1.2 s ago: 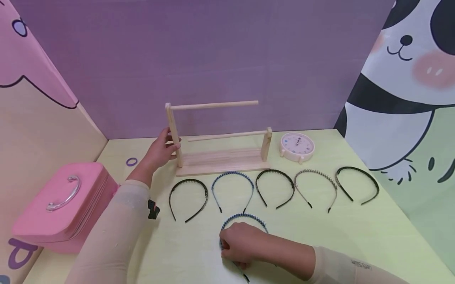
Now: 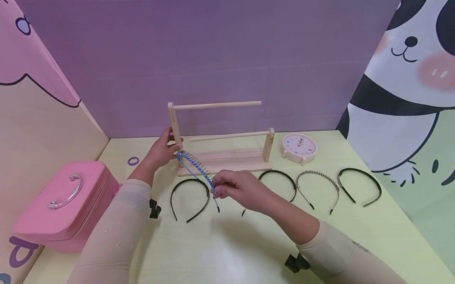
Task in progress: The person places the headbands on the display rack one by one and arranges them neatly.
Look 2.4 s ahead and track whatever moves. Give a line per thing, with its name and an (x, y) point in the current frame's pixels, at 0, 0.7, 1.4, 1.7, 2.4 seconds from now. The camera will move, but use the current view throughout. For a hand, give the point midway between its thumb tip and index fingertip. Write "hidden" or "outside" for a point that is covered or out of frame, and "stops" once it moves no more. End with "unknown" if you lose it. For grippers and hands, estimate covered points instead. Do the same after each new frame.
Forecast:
blue toothed headband: (196, 169) (197, 151) (229, 141) (247, 140) (264, 141)
right hand: (224, 188) (216, 167) (242, 158) (257, 156) (271, 157)

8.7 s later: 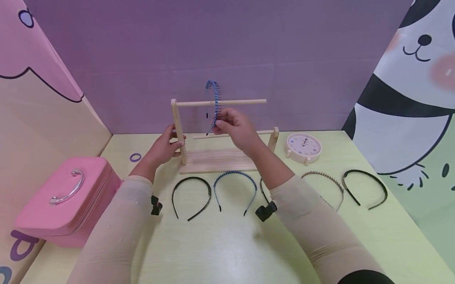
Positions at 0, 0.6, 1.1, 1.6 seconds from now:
blue toothed headband: (214, 105) (185, 121) (184, 121) (184, 117)
right hand: (225, 122) (198, 135) (195, 135) (201, 137)

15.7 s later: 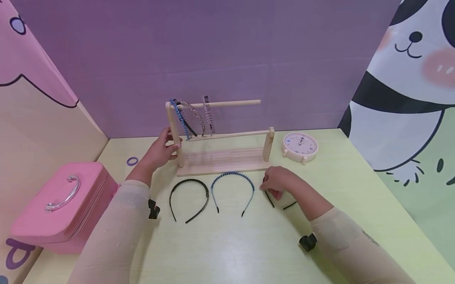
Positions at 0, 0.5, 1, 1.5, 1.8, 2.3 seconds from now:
black headband with purple beads: (280, 190) (282, 182) (268, 154) (274, 115) (273, 105) (244, 102)
right hand: (271, 187) (277, 179) (280, 159) (285, 130) (282, 121) (257, 121)

